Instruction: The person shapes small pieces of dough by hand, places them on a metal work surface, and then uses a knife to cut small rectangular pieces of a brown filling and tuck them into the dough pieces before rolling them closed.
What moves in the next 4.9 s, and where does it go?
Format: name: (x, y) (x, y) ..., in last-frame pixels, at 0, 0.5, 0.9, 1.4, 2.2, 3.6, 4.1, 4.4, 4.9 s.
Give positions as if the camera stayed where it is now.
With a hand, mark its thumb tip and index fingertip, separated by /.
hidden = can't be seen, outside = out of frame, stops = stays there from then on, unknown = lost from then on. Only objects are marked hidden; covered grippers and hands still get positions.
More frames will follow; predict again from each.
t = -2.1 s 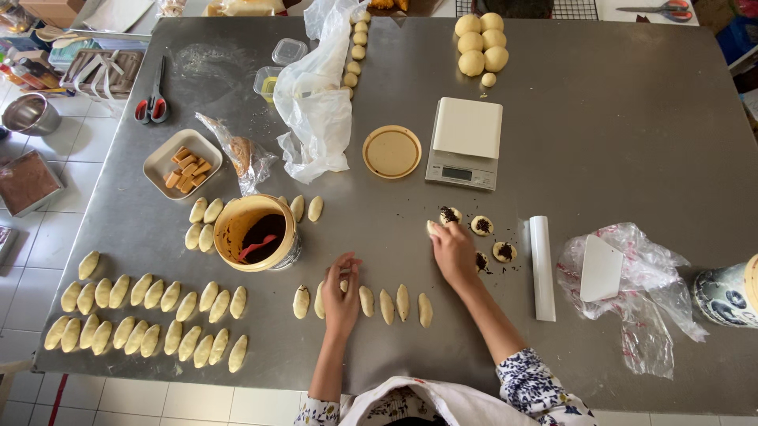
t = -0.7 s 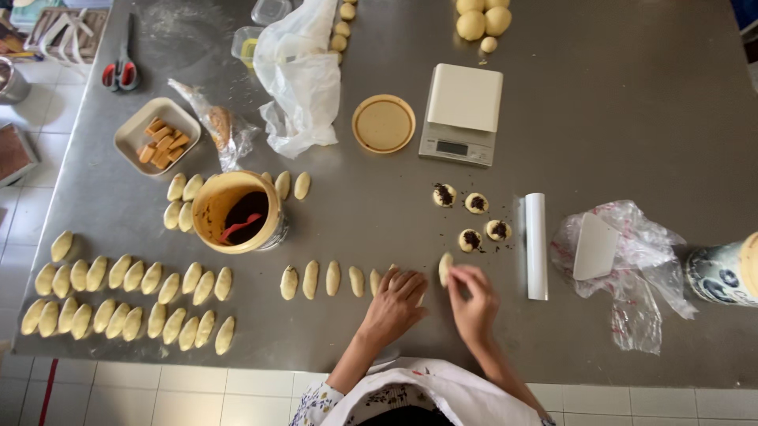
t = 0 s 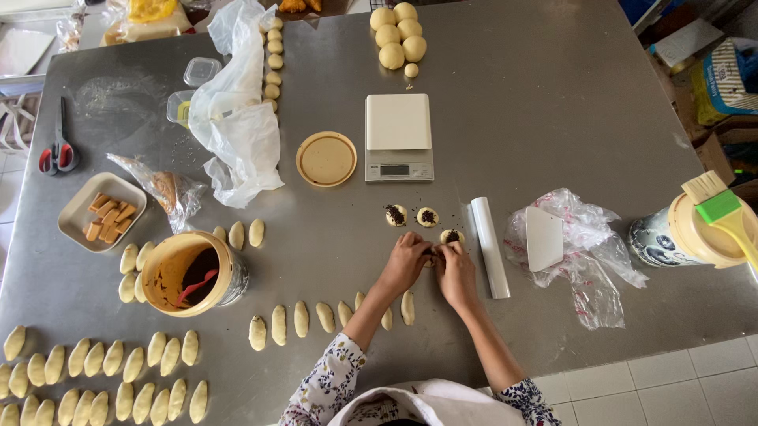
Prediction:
chocolate-filled dough piece: (431, 252) (426, 255) (425, 253) (424, 254) (429, 282) (422, 309) stops
left hand: (425, 258)/(430, 244) (419, 262)/(422, 252) (421, 289)/(425, 264) (423, 286)/(423, 264) (414, 293)/(421, 268) (412, 278)/(400, 275) (441, 237)/(445, 228) (446, 248)/(449, 234) (441, 257)/(443, 232)
right hand: (440, 259)/(439, 248) (432, 263)/(434, 257) (432, 285)/(431, 265) (430, 279)/(428, 262) (428, 291)/(425, 265) (430, 303)/(428, 291) (455, 239)/(456, 233) (455, 253)/(458, 237) (458, 260)/(460, 242)

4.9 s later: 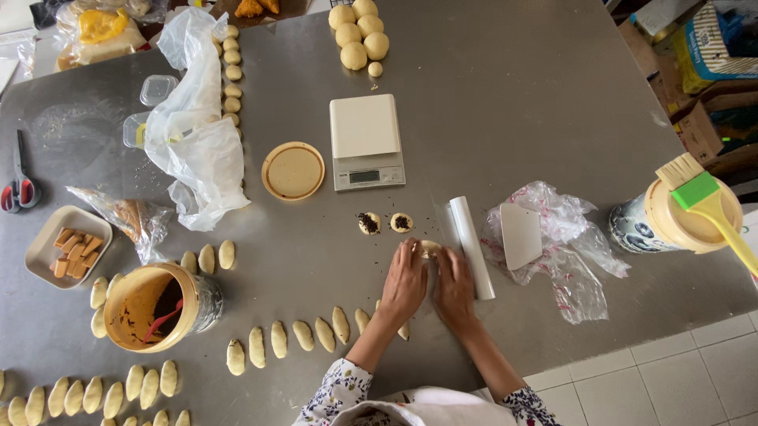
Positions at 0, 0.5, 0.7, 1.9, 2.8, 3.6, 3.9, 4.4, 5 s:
chocolate-filled dough piece: (429, 248) (430, 253) (421, 252) (424, 222) (419, 322) stops
chocolate-filled dough piece: (402, 222) (402, 222) (402, 222) (402, 222) (403, 230) (400, 228) (401, 231) (390, 248) (439, 245)
left hand: (420, 266)/(420, 240) (424, 272)/(424, 263) (399, 260)/(401, 251) (367, 253)/(367, 241) (400, 226)/(402, 213) (398, 247)/(397, 225) (400, 263)/(402, 240) (355, 259)/(356, 249) (372, 287)/(375, 281)
right hand: (437, 268)/(439, 249) (437, 259)/(433, 249) (428, 255)/(420, 243) (430, 225)/(430, 215) (410, 223)/(409, 215) (409, 240)/(406, 222) (415, 254)/(407, 239) (394, 260)/(385, 249) (444, 255)/(440, 241)

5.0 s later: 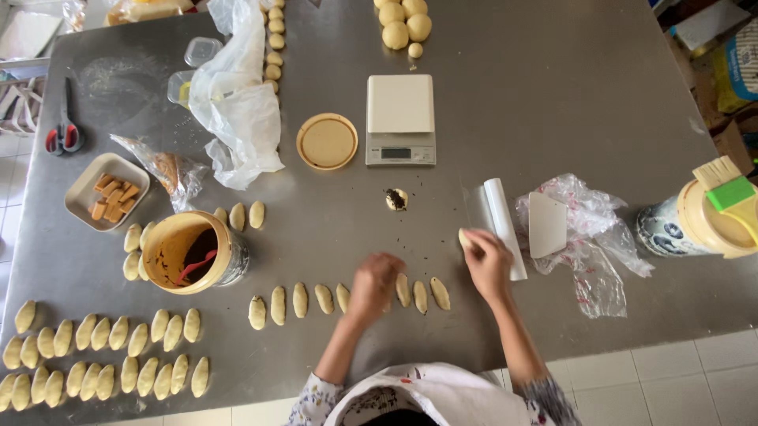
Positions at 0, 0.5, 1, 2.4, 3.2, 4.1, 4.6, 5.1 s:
chocolate-filled dough piece: (465, 239) (462, 308) stops
chocolate-filled dough piece: (397, 199) (397, 199) (403, 207) (404, 214) (415, 213) (355, 231) (488, 302) (464, 305)
left hand: (396, 272)/(400, 266) (389, 212)/(389, 199) (400, 218)/(403, 208) (401, 239)/(404, 229) (365, 250)/(363, 231) (360, 287)/(361, 272) (459, 345)/(465, 305) (428, 338)/(424, 305)
right hand: (468, 252)/(466, 237) (424, 213)/(427, 203) (411, 218)/(414, 208) (424, 239)/(413, 235) (422, 221)/(425, 216) (361, 236)/(362, 224) (486, 305)/(496, 289) (454, 305)/(462, 283)

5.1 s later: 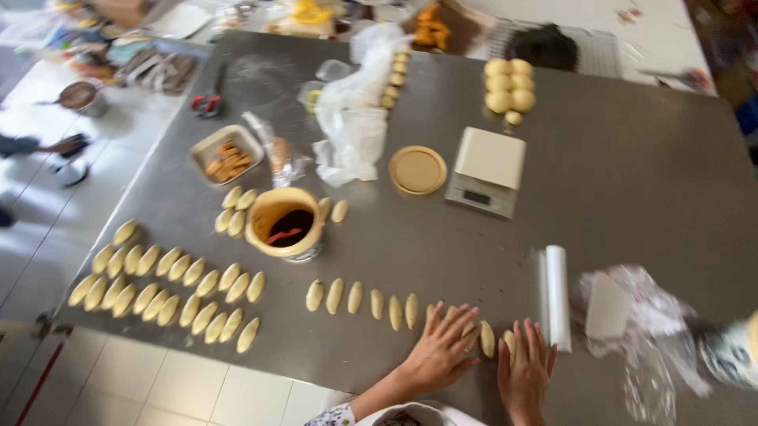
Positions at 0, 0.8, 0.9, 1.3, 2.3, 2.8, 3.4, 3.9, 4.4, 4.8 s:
round tan lid: (417, 170) (324, 185) (287, 213) (300, 229) (472, 58) stops
printed tub of chocolate filling: (285, 225) (288, 223) (294, 230) (299, 236) (466, 80) stops
small round dough piece: hidden hidden hidden hidden hidden (437, 55) (376, 238) (343, 247) (334, 250) (337, 247)
small round dough piece: hidden hidden hidden hidden hidden hidden (391, 241) (394, 243) (387, 248) (367, 251)
small round dough piece: hidden hidden hidden hidden hidden hidden (406, 247) (397, 246) (388, 245) (381, 245)
left hand: (473, 358)/(476, 325) (260, 253)/(268, 244) (262, 241)/(269, 234) (278, 243)/(276, 232) (302, 202)/(294, 189) (293, 210)/(283, 198) (359, 260)/(357, 233) (357, 271)/(347, 241) (349, 290)/(336, 244) (350, 291)/(339, 244)
right hand: (500, 336)/(513, 316) (319, 221)/(305, 215) (277, 252)/(271, 237) (317, 229)/(334, 218) (418, 47)/(432, 45) (433, 54)/(443, 49) (388, 265)/(393, 238) (380, 264)/(386, 235) (390, 253)/(385, 242) (378, 264)/(376, 236)

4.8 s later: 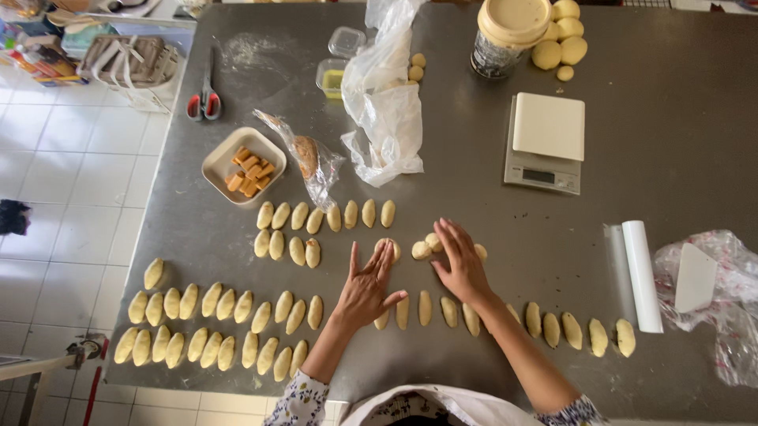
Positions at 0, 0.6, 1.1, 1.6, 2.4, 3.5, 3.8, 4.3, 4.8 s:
small round dough piece: (435, 241) (475, 250) stops
small round dough piece: (478, 252) (485, 230) (508, 243) (508, 243) (503, 249) hidden hidden hidden (510, 258)
small round dough piece: hidden hidden hidden hidden hidden (460, 58) (422, 210) (427, 218) (429, 213)
small round dough piece: hidden hidden hidden hidden hidden (455, 77) (438, 207) (462, 204) (458, 219)
small round dough piece: hidden hidden hidden hidden hidden (449, 91) (456, 119) (466, 169) (478, 220)
left hand: (409, 295)/(388, 246) (453, 298)/(432, 252) (468, 297)/(438, 244) (481, 298)/(465, 248) (514, 297)/(501, 249) (380, 193)/(373, 167) (418, 231)/(414, 200) (442, 248)/(429, 214) (453, 247)/(435, 204)
right hand: (433, 262)/(430, 233) (492, 242)/(490, 226) (468, 255)/(476, 240) (493, 270)/(497, 256) (510, 286)/(508, 262) (451, 67)/(462, 60) (435, 236)/(433, 223) (464, 216)/(458, 201) (449, 251)/(452, 224)

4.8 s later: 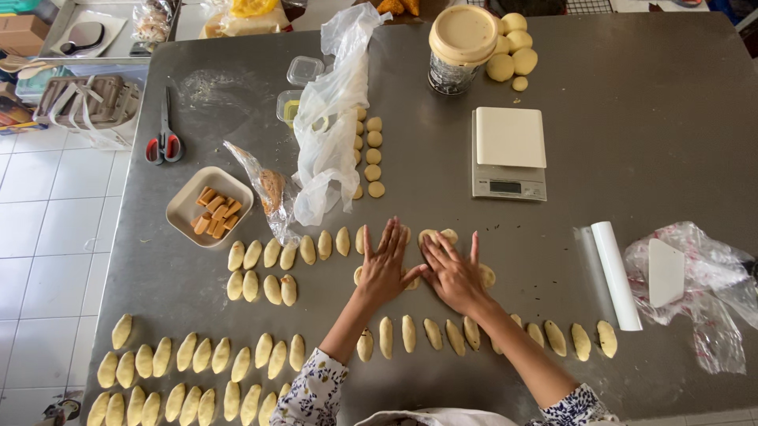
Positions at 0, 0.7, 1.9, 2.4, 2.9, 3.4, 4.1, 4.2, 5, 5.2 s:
small round dough piece: (448, 237) (464, 227) (459, 233) stops
small round dough piece: (374, 124) (374, 124) (374, 124) (374, 124) (374, 124) (374, 124) (419, 137) (467, 172) (484, 225) (495, 224)
small round dough piece: (374, 140) (374, 140) (374, 140) (374, 140) (374, 140) (374, 140) (423, 154) (435, 162) (536, 228) (537, 222)
small round dough piece: (373, 156) (373, 156) (373, 156) (373, 156) (373, 156) (373, 156) (424, 170) (438, 176) (562, 231) (565, 228)
left hand: (426, 267)/(404, 226) (452, 282)/(437, 238) (537, 293)/(511, 255) (523, 322)/(511, 294) (478, 303)/(469, 274) (496, 326)/(477, 282) (421, 309)/(418, 284) (435, 298)/(430, 271) (494, 242)/(490, 218) (519, 267)/(495, 224)
right hand: (424, 271)/(423, 243) (469, 242)/(463, 226) (550, 267)/(532, 251) (556, 329)/(530, 291) (488, 278)/(478, 262) (466, 221)/(462, 204) (418, 145)/(426, 135) (466, 185)/(469, 171) (541, 242)/(541, 219) (544, 240)/(557, 207)

